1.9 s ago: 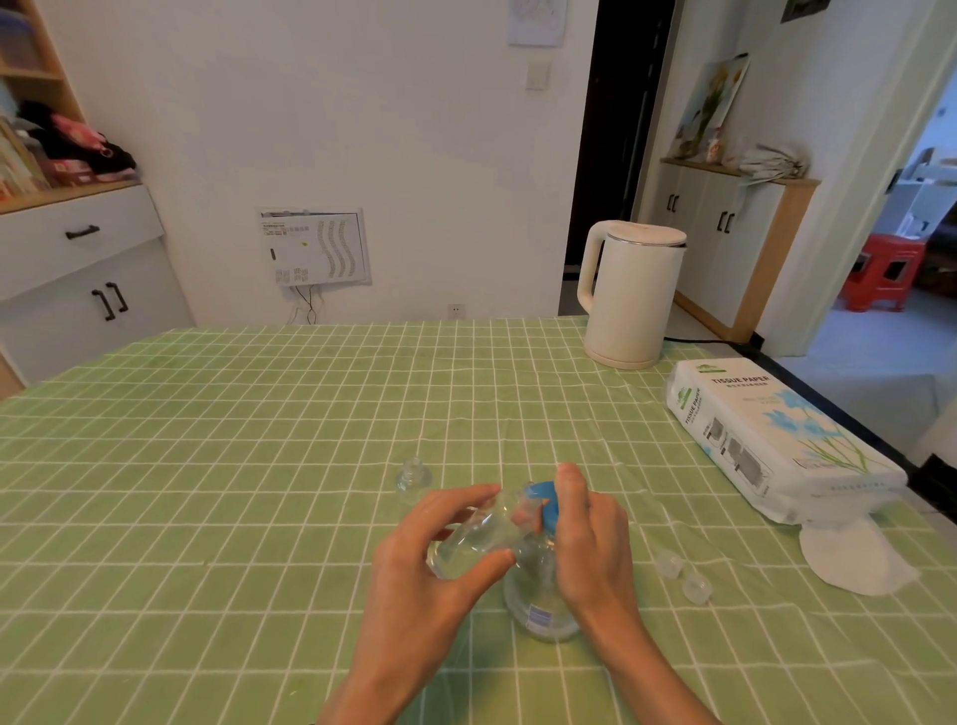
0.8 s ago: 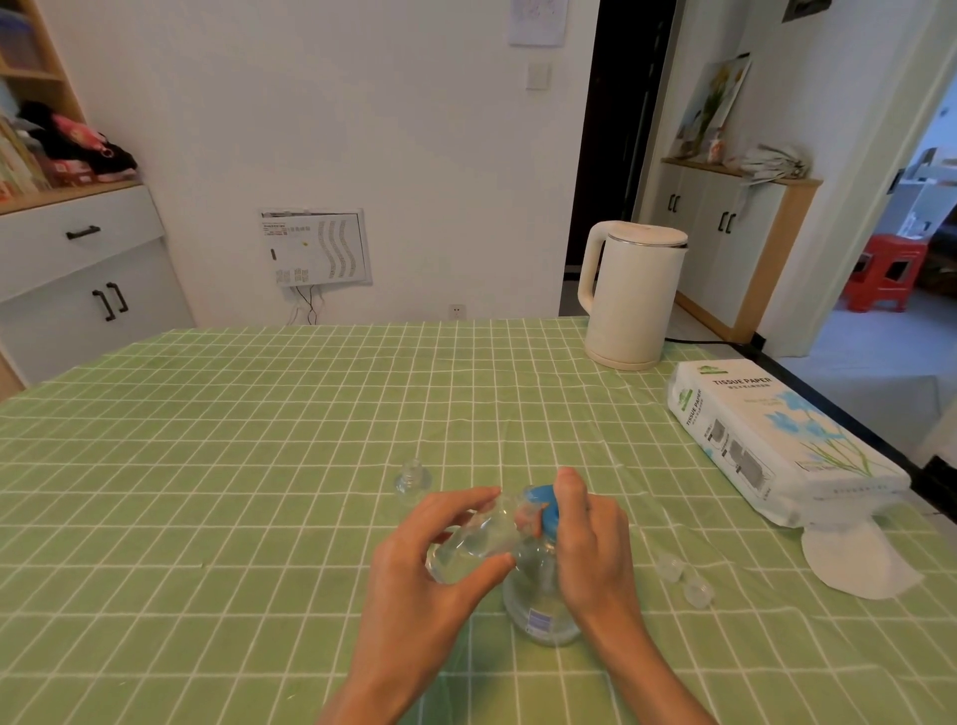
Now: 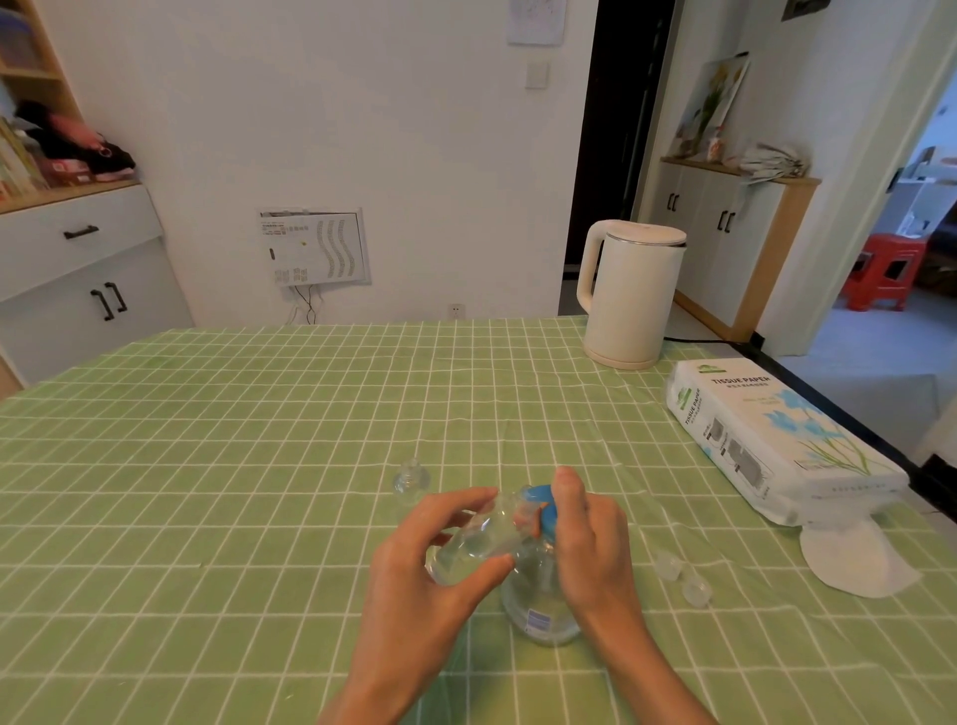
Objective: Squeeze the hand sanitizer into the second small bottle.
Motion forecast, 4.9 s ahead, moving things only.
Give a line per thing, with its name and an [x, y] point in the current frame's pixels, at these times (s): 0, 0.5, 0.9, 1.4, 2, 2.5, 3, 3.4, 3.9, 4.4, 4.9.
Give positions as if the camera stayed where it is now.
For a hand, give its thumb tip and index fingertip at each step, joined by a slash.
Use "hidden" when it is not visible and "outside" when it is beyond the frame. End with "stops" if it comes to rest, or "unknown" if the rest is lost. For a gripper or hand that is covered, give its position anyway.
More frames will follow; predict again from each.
right hand: [561, 469]/[520, 533] [565, 467]/[515, 529] [554, 478]/[534, 543] [564, 467]/[524, 538] [560, 466]/[520, 538] [529, 417]/[508, 485] [543, 427]/[518, 495] [536, 434]/[512, 491] [536, 454]/[512, 493] [546, 461]/[527, 490] [542, 418]/[532, 473]

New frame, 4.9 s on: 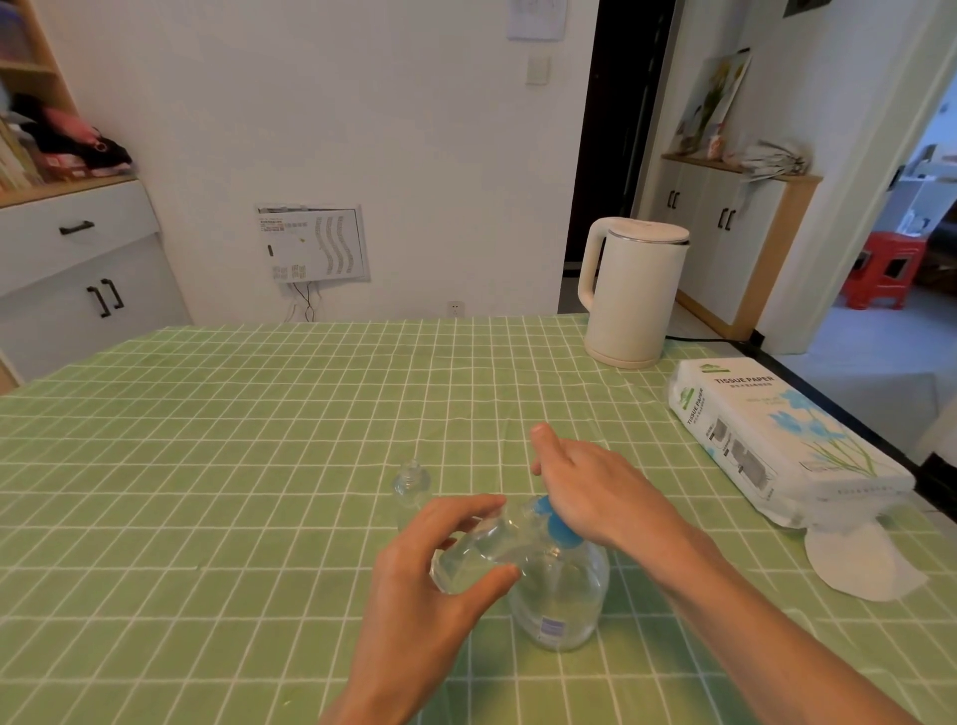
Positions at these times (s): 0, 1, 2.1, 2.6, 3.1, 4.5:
right hand: [545, 419]/[535, 474] [543, 440]/[527, 477] [542, 444]/[558, 479] [540, 453]/[538, 492] [544, 435]/[557, 478] [545, 425]/[540, 471]

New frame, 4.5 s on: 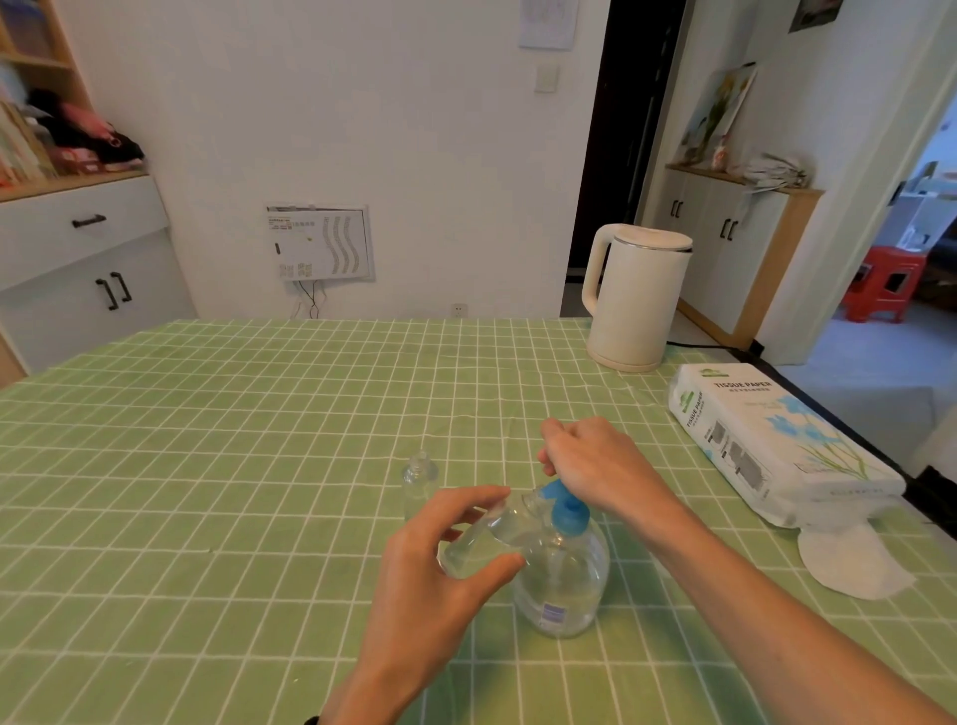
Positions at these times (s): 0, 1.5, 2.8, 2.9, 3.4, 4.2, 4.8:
right hand: [549, 421]/[543, 466] [543, 408]/[531, 470] [546, 408]/[567, 471] [547, 414]/[564, 478] [547, 409]/[572, 467] [550, 414]/[566, 475] [561, 418]/[561, 469]

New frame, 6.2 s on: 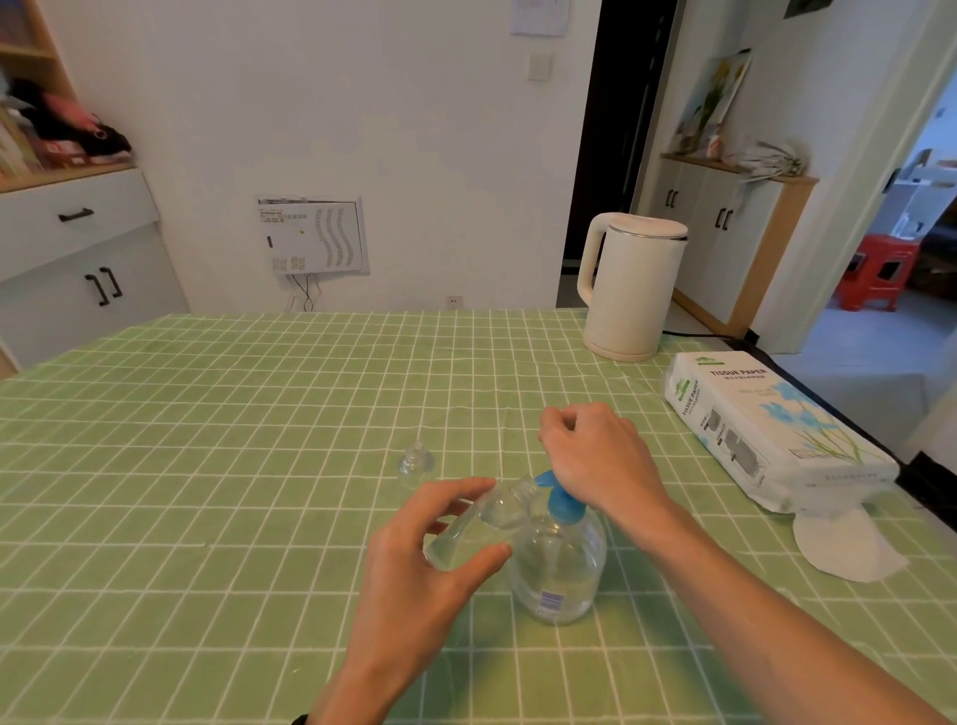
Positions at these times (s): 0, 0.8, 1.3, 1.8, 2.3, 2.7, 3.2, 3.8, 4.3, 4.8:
right hand: [551, 412]/[563, 456] [548, 400]/[547, 452] [545, 395]/[549, 448] [545, 406]/[543, 456] [547, 406]/[544, 456] [549, 398]/[549, 451] [548, 409]/[544, 455] [552, 414]/[544, 459] [564, 412]/[520, 474] [567, 464]/[555, 529]

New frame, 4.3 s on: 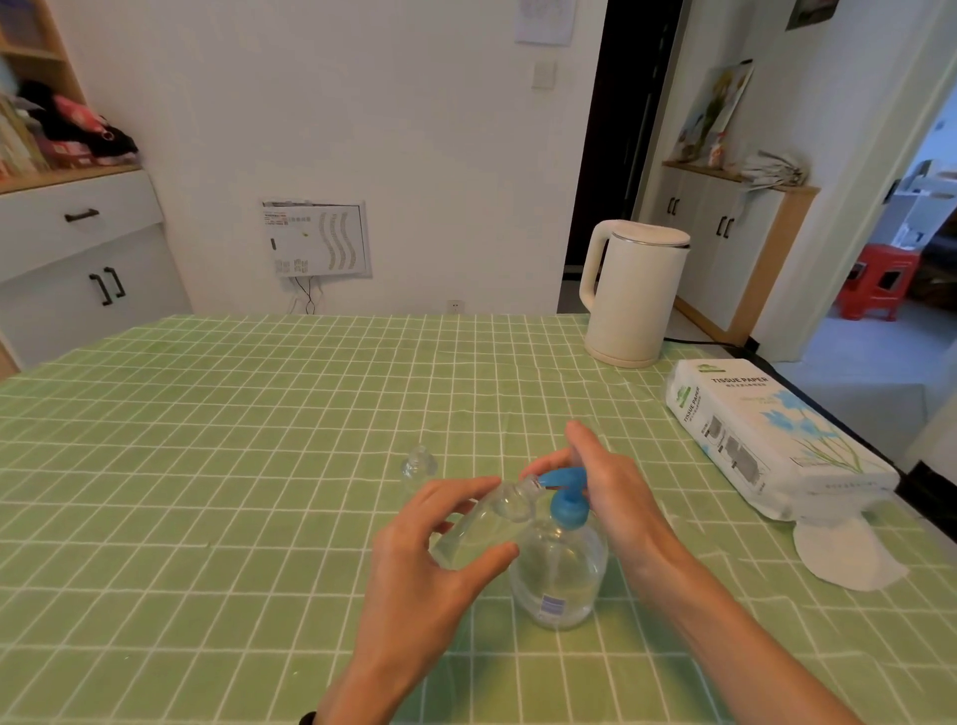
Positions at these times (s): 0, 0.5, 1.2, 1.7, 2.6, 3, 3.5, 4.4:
right hand: [566, 417]/[521, 478] [569, 469]/[557, 534] [569, 472]/[536, 528] [571, 461]/[536, 531] [567, 472]/[535, 528] [576, 461]/[533, 525] [576, 455]/[530, 524] [565, 473]/[535, 526]

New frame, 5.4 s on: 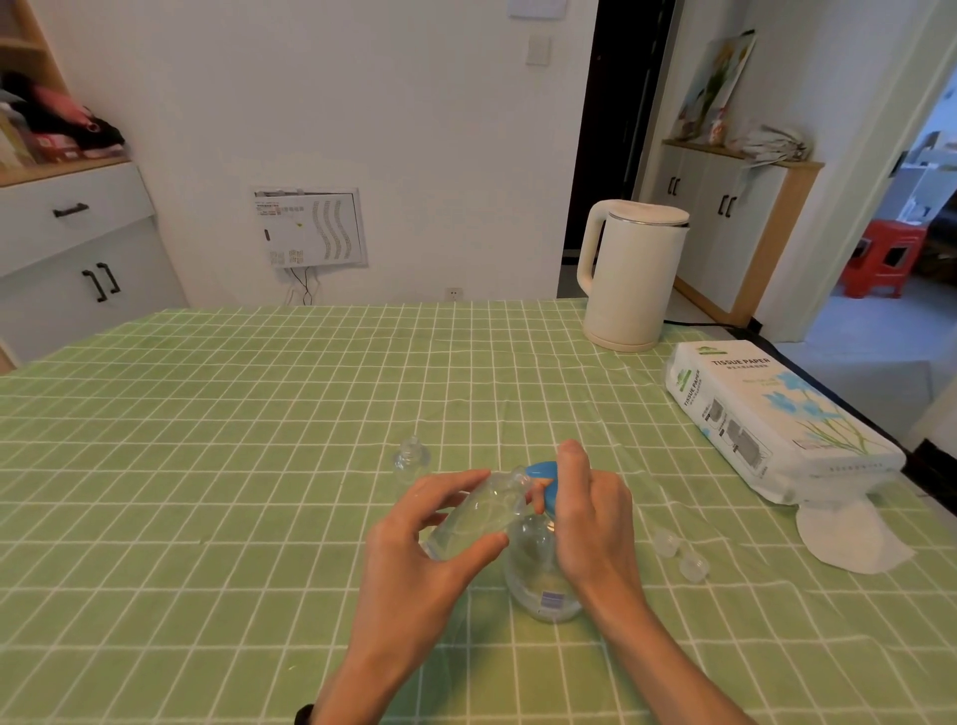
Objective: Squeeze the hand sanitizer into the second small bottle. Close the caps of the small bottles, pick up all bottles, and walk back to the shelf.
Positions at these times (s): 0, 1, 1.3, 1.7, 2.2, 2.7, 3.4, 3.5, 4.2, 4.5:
small clear plastic bottle: [474, 517] [484, 517] [477, 524] [469, 541] [473, 587] [473, 593] [476, 602] [477, 602] stops
hand sanitizer bottle with blue pump: [546, 556] [546, 556] [542, 527] [546, 512] stops
small clear bottle cap: [694, 568] [694, 568] [694, 568] [694, 568] [697, 573] [644, 559] [549, 584] [550, 582] [542, 578] [541, 572]
left hand: [506, 540]/[489, 477] [511, 537]/[491, 473] [494, 543]/[484, 483] [488, 560]/[475, 499] [494, 624]/[471, 546] [495, 628]/[473, 553] [500, 631]/[491, 558] [500, 631]/[492, 559] [510, 638]/[503, 562] [513, 638]/[505, 560]
right hand: [573, 444]/[522, 513] [579, 441]/[524, 512] [573, 420]/[519, 483] [569, 403]/[510, 443] [675, 590]/[683, 541] [626, 553]/[624, 531] [539, 581]/[536, 560] [540, 582]/[530, 562] [533, 598]/[528, 566] [514, 601]/[525, 550]

